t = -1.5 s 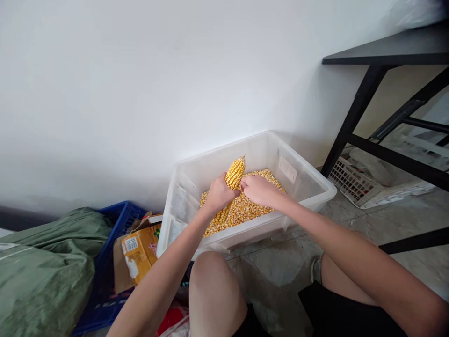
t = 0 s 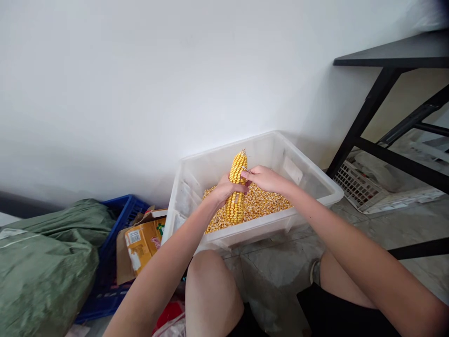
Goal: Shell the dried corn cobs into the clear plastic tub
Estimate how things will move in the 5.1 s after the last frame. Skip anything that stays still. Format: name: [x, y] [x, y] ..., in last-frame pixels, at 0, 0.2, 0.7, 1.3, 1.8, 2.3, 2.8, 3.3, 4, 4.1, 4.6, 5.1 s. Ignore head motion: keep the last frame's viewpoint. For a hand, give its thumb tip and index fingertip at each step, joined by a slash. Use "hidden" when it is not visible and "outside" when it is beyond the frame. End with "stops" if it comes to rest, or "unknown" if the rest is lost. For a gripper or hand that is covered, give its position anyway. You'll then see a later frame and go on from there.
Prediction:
red-handled screwdriver: [247, 173] [251, 172] [252, 172] [261, 180] [254, 164] [256, 172] [262, 178] [263, 179] [260, 186] [261, 186] [262, 183] [257, 183]
left hand: [250, 191]/[247, 181] [248, 189]/[244, 180] [253, 190]/[250, 183] [255, 184]/[250, 176] [252, 184]/[244, 178] [254, 182]/[248, 179] [252, 181]/[251, 186] [249, 179]/[248, 187] [253, 185]/[252, 188] [254, 187]/[254, 190] [254, 181]/[253, 189] unknown
right hand: [241, 174]/[244, 186] [247, 173]/[245, 180] [241, 171]/[246, 183] [242, 173]/[246, 174] [251, 166]/[251, 172] [257, 182]/[256, 185] [263, 183]/[255, 187] [263, 185]/[259, 187] [260, 190]/[256, 195] [260, 190]/[255, 194] [263, 190]/[259, 192] [259, 184]/[258, 186]

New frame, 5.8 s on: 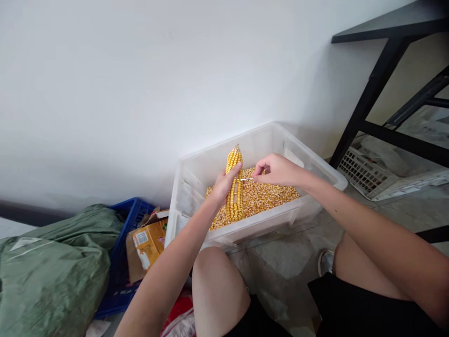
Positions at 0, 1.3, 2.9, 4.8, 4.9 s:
red-handled screwdriver: [255, 179] [248, 186] [247, 184] [242, 189] [240, 189]
left hand: [242, 163]/[241, 170] [233, 160]/[236, 169] unknown
right hand: [257, 181]/[257, 182] [254, 186]/[252, 189] [248, 189]/[247, 192] [242, 188]/[246, 197] [241, 191]/[244, 196]

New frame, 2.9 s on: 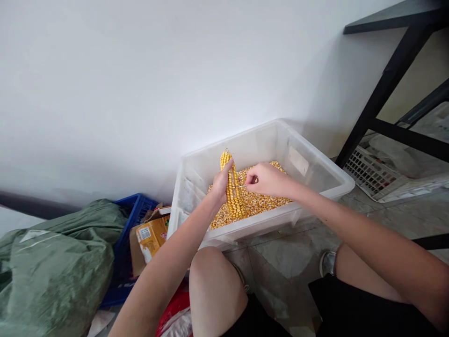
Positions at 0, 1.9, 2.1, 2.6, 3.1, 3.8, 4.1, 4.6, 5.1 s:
red-handled screwdriver: [249, 183] [244, 187] [241, 187] hidden hidden [243, 174] [248, 162] [238, 176] [240, 178]
right hand: [250, 188]/[249, 191] [243, 187]/[247, 196] [243, 189]/[245, 195] [242, 190]/[241, 194] [243, 191]/[242, 193] [231, 181]/[240, 183] [240, 177]/[241, 170] [242, 181]/[243, 181] [228, 184]/[241, 187]

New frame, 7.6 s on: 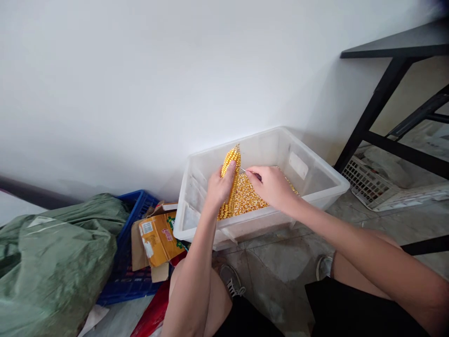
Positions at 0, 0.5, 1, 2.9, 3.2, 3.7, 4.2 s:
yellow dried corn cob: [229, 182] [230, 183] [227, 182] [239, 172] [238, 175] [235, 175] [236, 178]
red-handled screwdriver: [251, 174] [260, 173] [248, 175] [251, 168] [251, 156] [261, 149] [264, 159]
left hand: [235, 165]/[236, 172] [240, 168]/[239, 176] [236, 165]/[235, 175] [235, 152]/[245, 162] [235, 155]/[244, 164] [230, 156]/[240, 166] [234, 157]/[240, 171]
right hand: [249, 173]/[246, 181] [256, 177]/[252, 180] [249, 176]/[244, 178] [240, 160]/[247, 166] [243, 167]/[247, 164] [255, 154]/[260, 163] [258, 162]/[258, 165]

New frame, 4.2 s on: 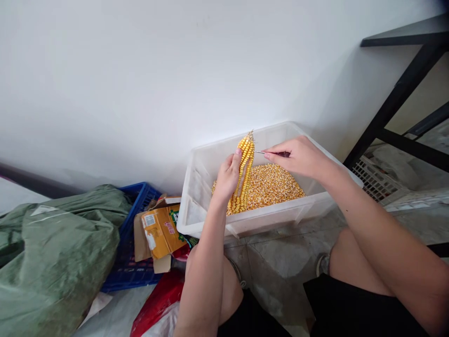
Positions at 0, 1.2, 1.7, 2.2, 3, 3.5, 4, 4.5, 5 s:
red-handled screwdriver: [273, 154] [275, 164] [273, 167] [277, 167] [271, 175] [280, 170] [282, 162] [282, 154] [264, 162]
left hand: [242, 151]/[246, 166] [261, 166]/[249, 170] [263, 176]/[248, 174] [262, 174]/[250, 176] [263, 178]/[248, 178] [262, 180]/[250, 178] [261, 175]/[245, 175] [254, 176]/[245, 169] [259, 180]/[246, 162]
right hand: [267, 157]/[266, 160] [270, 166]/[289, 177] [271, 168]/[285, 178] [270, 172]/[289, 181] [268, 174]/[279, 183] [272, 177]/[287, 182] [276, 169]/[282, 171] [271, 168]/[286, 169] [255, 171]/[261, 171]

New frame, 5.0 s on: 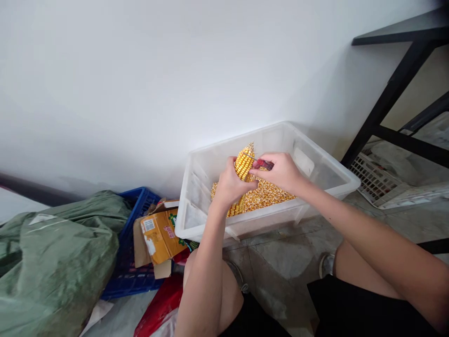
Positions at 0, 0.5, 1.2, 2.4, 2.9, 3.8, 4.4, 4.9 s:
red-handled screwdriver: [260, 163] [259, 164] [265, 149] [258, 168] [257, 169] [275, 164] [274, 162] [272, 161]
left hand: [256, 182]/[243, 163] [256, 181]/[243, 163] [248, 179]/[240, 163] [250, 169]/[240, 177] [252, 169]/[242, 177] [256, 174]/[244, 178] [252, 174]/[241, 177] [253, 172]/[240, 177]
right hand: [251, 172]/[258, 172] [253, 169]/[256, 172] [257, 154]/[260, 163] [255, 169]/[267, 177] [255, 170]/[269, 180] [270, 170]/[289, 176] [268, 167]/[285, 172] [266, 165]/[284, 170]

